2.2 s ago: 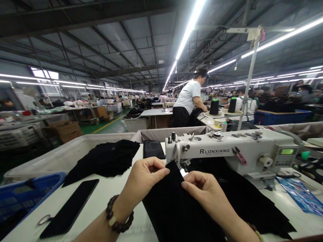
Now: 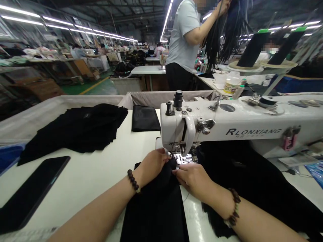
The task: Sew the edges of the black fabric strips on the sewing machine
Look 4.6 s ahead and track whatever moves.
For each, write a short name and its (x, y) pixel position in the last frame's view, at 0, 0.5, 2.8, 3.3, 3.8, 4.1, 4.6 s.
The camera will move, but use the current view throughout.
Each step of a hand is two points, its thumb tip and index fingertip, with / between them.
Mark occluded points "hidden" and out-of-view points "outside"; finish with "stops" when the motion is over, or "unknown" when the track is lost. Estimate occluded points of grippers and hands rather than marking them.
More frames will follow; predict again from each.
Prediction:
black fabric piece: (155, 205) (155, 203) (154, 188) (154, 188) (158, 207) stops

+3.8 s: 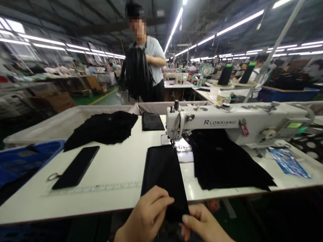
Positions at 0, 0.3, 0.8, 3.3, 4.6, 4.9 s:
black fabric piece: (164, 178) (165, 179) (164, 180) (164, 182) (161, 152) (161, 145)
left hand: (165, 206)/(177, 205) (177, 216)/(186, 214) (179, 222)/(187, 226) (187, 224)/(179, 231) (175, 176)/(174, 180) (175, 164)/(173, 168)
right hand: (181, 219)/(183, 236) (183, 222)/(185, 237) (185, 228)/(188, 240) unknown

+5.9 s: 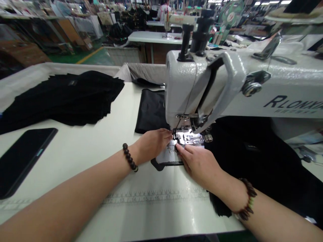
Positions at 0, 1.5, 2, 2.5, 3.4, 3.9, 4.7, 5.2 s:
black fabric piece: (152, 111) (147, 90) stops
black fabric piece: hidden (248, 153) (248, 153) (249, 161) (296, 215) (270, 232) outside outside

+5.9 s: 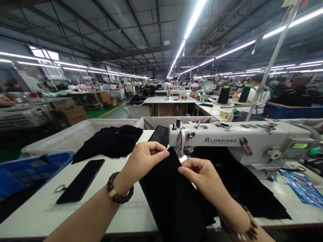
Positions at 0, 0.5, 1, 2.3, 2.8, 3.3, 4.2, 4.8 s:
black fabric piece: (171, 196) (175, 200) (135, 222) (164, 206) (164, 208) (166, 189) (165, 194) (165, 194)
left hand: (170, 152)/(168, 156) (168, 154)/(163, 157) (155, 183)/(155, 182) (173, 164)/(176, 166) (173, 163)/(175, 164) (168, 223)/(175, 221) (179, 240)/outside outside
right hand: (179, 168)/(183, 175) (176, 169)/(183, 170) (163, 227)/(150, 227) (180, 175)/(178, 178) (181, 173)/(178, 175) (190, 241)/outside outside outside/(190, 239)

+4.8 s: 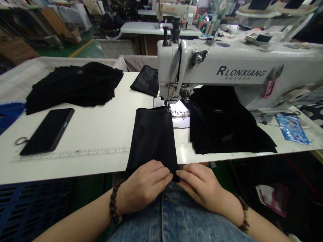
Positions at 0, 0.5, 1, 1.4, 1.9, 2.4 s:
black fabric piece: (153, 141) (151, 132) (151, 115) (150, 106) (149, 96) (147, 91)
left hand: (170, 181)/(172, 179) (168, 167)/(168, 172) (167, 142)/(166, 147) (166, 130)/(167, 132) (162, 119)/(166, 118) (161, 114)/(165, 114)
right hand: (182, 183)/(178, 176) (177, 168)/(178, 177) (172, 141)/(176, 147) (171, 128)/(173, 132) (174, 122)/(170, 120) (174, 122)/(169, 120)

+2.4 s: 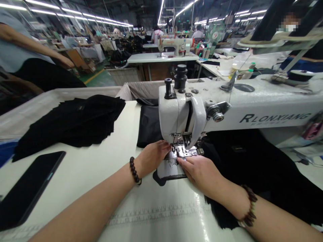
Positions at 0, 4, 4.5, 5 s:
black fabric piece: (247, 168) (247, 168) (247, 168) (266, 192)

